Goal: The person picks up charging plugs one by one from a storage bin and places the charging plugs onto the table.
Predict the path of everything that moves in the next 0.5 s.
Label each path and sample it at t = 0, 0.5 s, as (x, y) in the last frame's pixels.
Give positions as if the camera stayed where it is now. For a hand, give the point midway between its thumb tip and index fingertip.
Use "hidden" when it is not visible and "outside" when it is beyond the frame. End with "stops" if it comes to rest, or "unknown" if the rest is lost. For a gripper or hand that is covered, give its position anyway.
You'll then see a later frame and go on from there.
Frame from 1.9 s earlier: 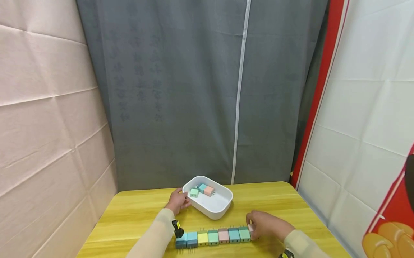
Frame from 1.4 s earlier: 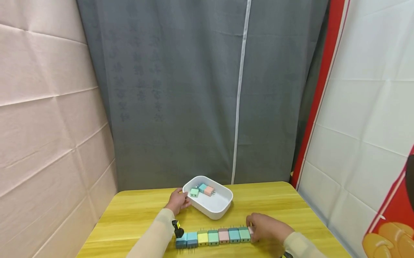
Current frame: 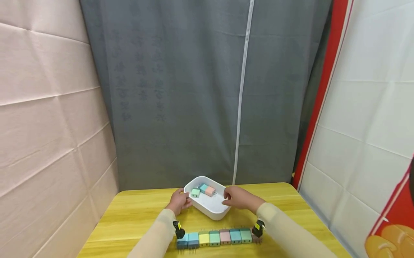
right hand: (224, 205) (201, 194)

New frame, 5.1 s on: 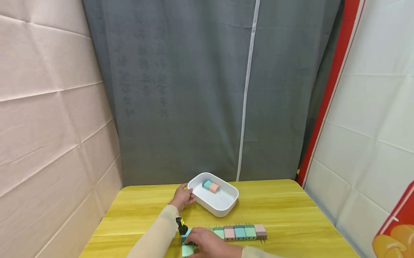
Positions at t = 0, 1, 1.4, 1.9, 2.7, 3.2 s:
right hand: (185, 255) outside outside outside (206, 214) (214, 192)

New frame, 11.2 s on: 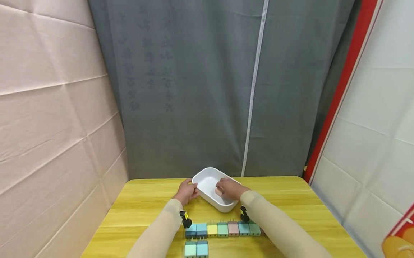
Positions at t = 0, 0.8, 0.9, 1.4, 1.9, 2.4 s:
pink charging plug: (219, 191) (218, 189) (218, 189) (218, 205) (216, 227) (214, 242)
right hand: (219, 194) (215, 192) (215, 193) (214, 209) (212, 231) (209, 247)

